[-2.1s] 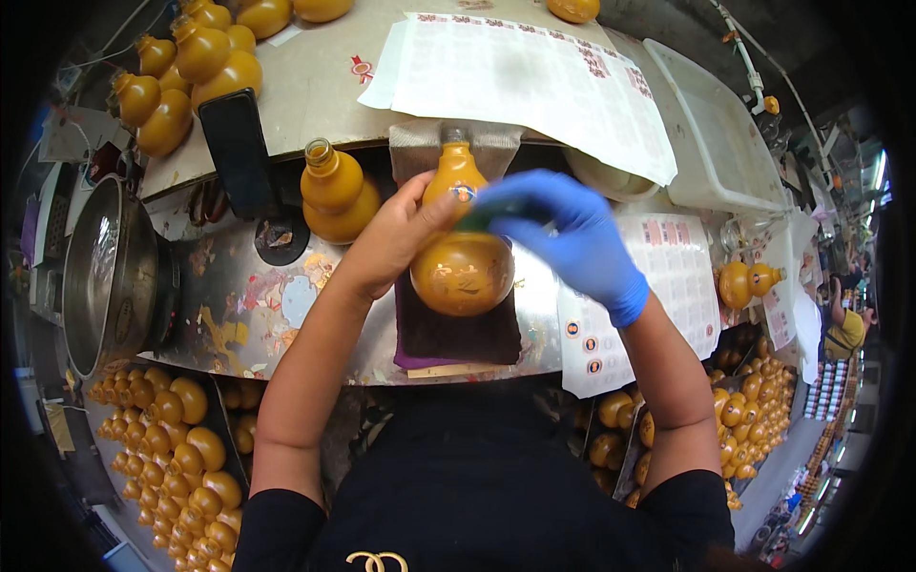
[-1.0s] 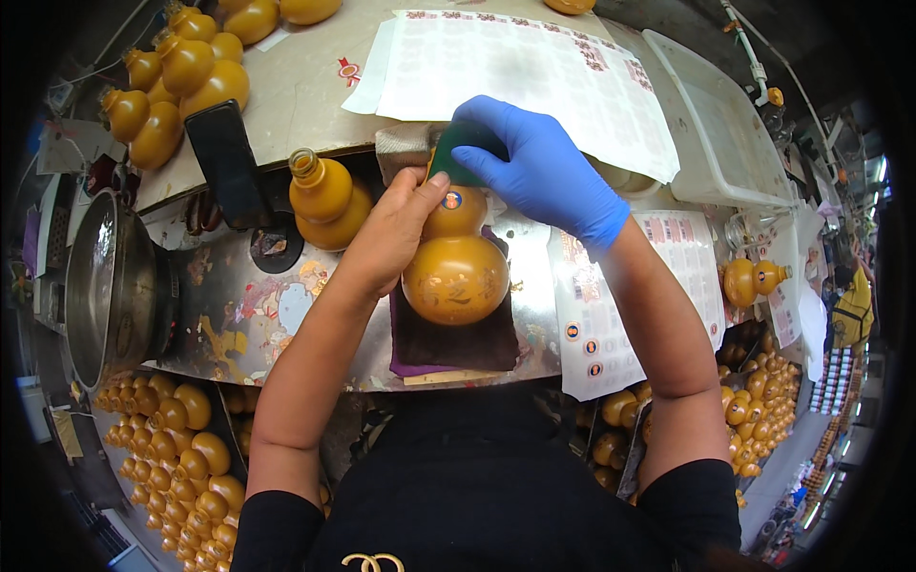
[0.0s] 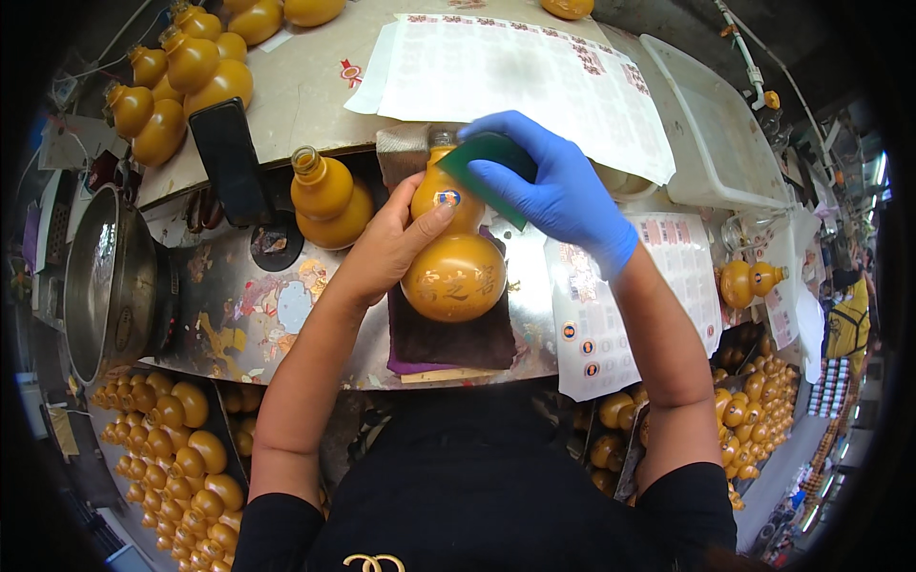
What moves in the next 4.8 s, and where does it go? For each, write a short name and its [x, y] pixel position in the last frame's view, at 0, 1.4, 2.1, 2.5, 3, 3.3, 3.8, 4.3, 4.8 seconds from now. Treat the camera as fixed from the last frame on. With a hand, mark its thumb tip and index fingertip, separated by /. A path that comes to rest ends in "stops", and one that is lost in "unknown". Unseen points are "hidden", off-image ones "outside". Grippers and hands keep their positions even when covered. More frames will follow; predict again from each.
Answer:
yellow gourd-shaped bottle: [451, 246] [480, 207] outside stops
yellow gourd-shaped bottle: [313, 10] [313, 10] [313, 10] outside outside hidden [95, 278] [97, 281] [81, 296]
green plastic squeegee: [487, 169] [597, 311] [642, 317] [617, 319] [576, 319] [536, 321] [519, 335] [518, 331] [519, 340]
left hand: [449, 199]/[448, 178] [487, 121]/[482, 116] outside outside outside unknown
right hand: [479, 169]/[476, 139] [583, 318]/[592, 292] [633, 324]/[648, 304] [611, 325]/[621, 300] [578, 330]/[586, 301] [542, 329]/[546, 298] [520, 340]/[521, 312] [524, 335]/[524, 308] [535, 330]/[516, 305]

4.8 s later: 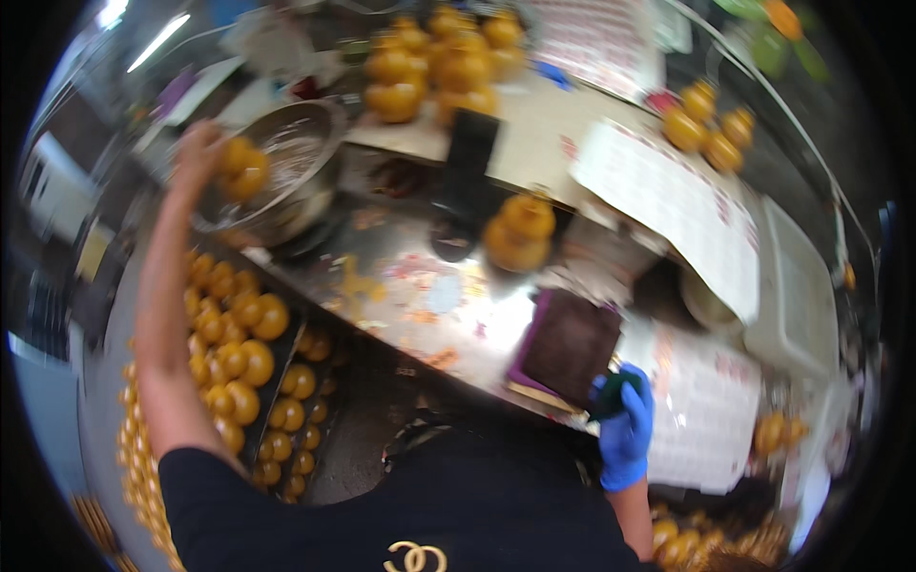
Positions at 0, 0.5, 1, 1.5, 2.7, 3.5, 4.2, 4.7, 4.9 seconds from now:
yellow gourd-shaped bottle: [239, 166] [389, 200] [585, 300] [586, 299] [599, 302] stops
green plastic squeegee: [613, 395] [582, 417] [595, 389] [646, 436] [641, 499] [656, 476] [613, 388] [611, 404] [612, 404]
clear decal with barcode and text: hidden hidden hidden hidden [666, 459] [667, 430] [599, 333] [593, 325] [594, 326]
left hand: [224, 137]/[215, 138] [336, 98]/[352, 94] [573, 375]/[601, 285] [571, 342]/[594, 288] [571, 332]/[584, 277] [578, 349]/[596, 276] [593, 338]/[578, 273] [594, 329]/[585, 279] [593, 336]/[583, 281]
right hand: [629, 390]/[621, 369] [581, 360]/[583, 330] [590, 328]/[614, 296] [667, 392]/[670, 368] [677, 474]/[667, 476] [678, 428]/[679, 426] [604, 330]/[604, 316] [607, 338]/[615, 313] [607, 340]/[613, 315]

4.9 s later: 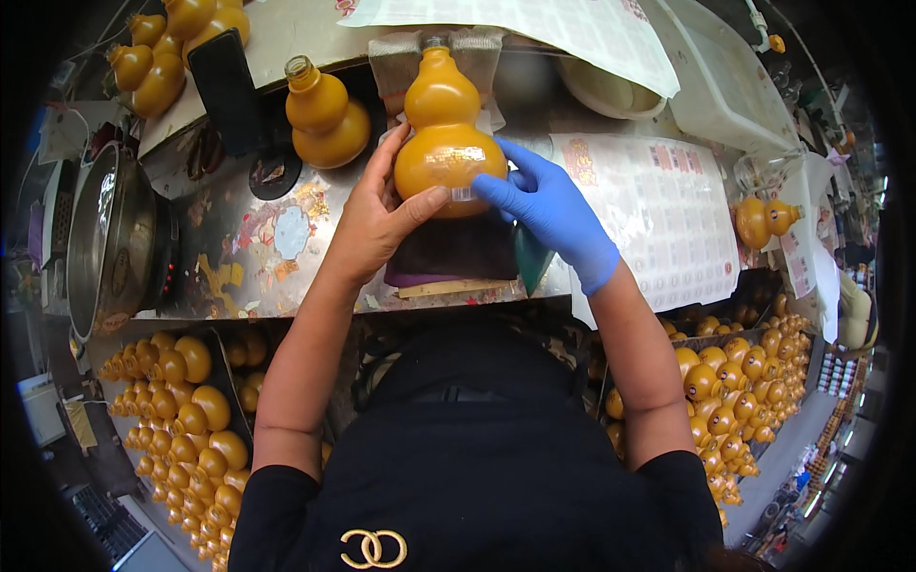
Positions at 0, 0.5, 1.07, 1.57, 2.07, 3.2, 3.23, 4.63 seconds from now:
green plastic squeegee: [531, 257] [527, 258] [533, 192] [506, 208] [428, 231] [536, 224] [536, 224] [530, 241]
right hand: [476, 184]/[480, 148] [472, 192]/[480, 144] [552, 170]/[529, 162] [502, 209]/[518, 187] [440, 257]/[421, 224] [466, 147]/[473, 155] [469, 143]/[473, 155] [480, 142]/[473, 158]

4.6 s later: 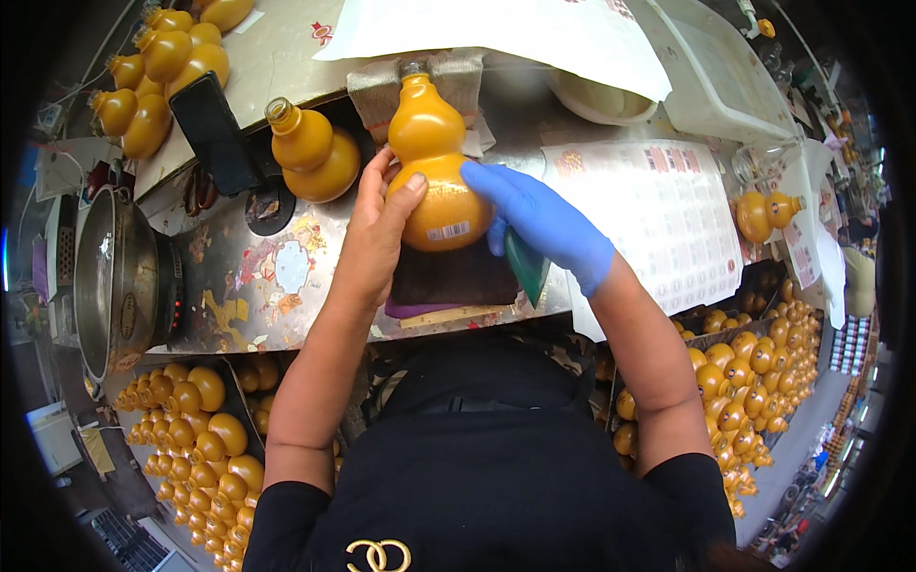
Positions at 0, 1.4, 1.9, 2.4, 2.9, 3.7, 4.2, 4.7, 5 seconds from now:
green plastic squeegee: [525, 265] [491, 220] [518, 224] [448, 246] [456, 148] [480, 157] [498, 195] [481, 196] [447, 164]
left hand: [415, 175]/[402, 149] [397, 179]/[394, 140] [373, 171]/[401, 149] [382, 181]/[400, 150] [426, 180]/[396, 138] [419, 190]/[392, 148] [419, 188]/[401, 140] [393, 181]/[403, 143] [391, 183]/[401, 147]
right hand: [466, 171]/[463, 182] [486, 227]/[515, 197] [496, 235]/[516, 213] [451, 259]/[439, 225] [455, 143]/[451, 115] [465, 157]/[484, 130] [490, 187]/[517, 163] [470, 198]/[483, 160] [436, 167]/[436, 134]

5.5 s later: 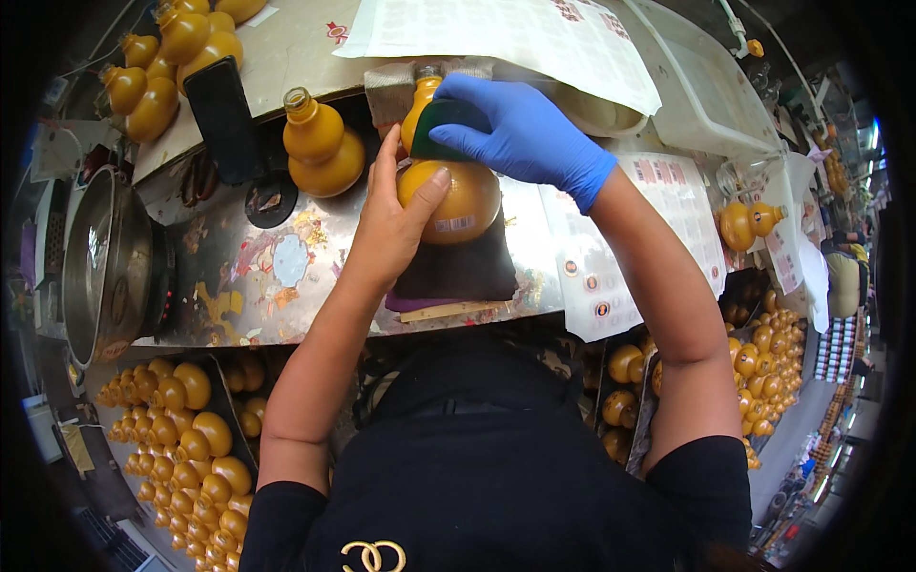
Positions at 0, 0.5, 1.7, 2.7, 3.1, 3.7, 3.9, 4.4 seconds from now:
yellow gourd-shaped bottle: [445, 174] [443, 174] [442, 179] [439, 184] [447, 175] [418, 178] [446, 187] [442, 184]
green plastic squeegee: [445, 129] hidden [619, 108] [619, 88] [638, 89] [617, 72] [609, 66] [643, 192]
decal with gold Chinese characters: hidden hidden [591, 10] [591, 10] [591, 10] [586, 4] [585, 3] [603, 75]
left hand: [436, 171]/[403, 131] [408, 176]/[402, 143] [447, 245]/[405, 169] [447, 249]/[409, 178] [445, 240]/[413, 169] [446, 234]/[411, 174] [451, 241]/[416, 169] [446, 244]/[413, 175]
right hand: [442, 137]/[440, 101] [487, 288]/[457, 279] [618, 58]/[597, 35] [587, 38]/[579, 34] [629, 42]/[617, 32] outside [578, 12]/[571, 6] [600, 138]/[616, 76]

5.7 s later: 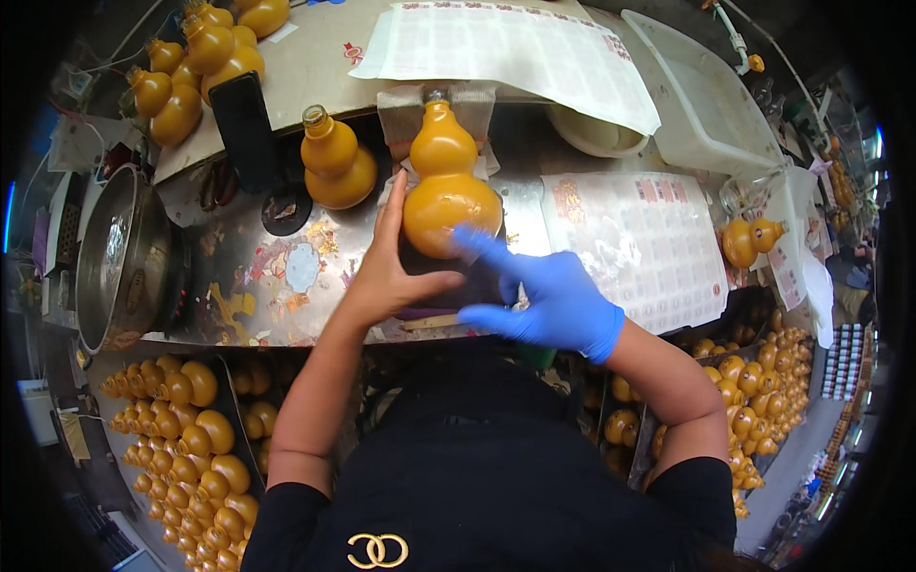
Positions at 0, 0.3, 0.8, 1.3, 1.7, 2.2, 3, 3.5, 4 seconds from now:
green plastic squeegee: [535, 352] [555, 315] [548, 299] [542, 286] [528, 284] [528, 282] [524, 289] stops
decal with gold Chinese characters: hidden [504, 232] [465, 205] [448, 210] stops
left hand: [452, 272]/[401, 173] [401, 216]/[394, 173] [430, 207]/[413, 167] [440, 233]/[413, 171] [435, 222]/[413, 171] [436, 233]/[416, 178] unknown
right hand: [480, 292]/[471, 230] [521, 221]/[508, 211] [458, 270]/[461, 220] [477, 219]/[472, 194] [475, 214]/[475, 190] [480, 218]/[478, 188] stops

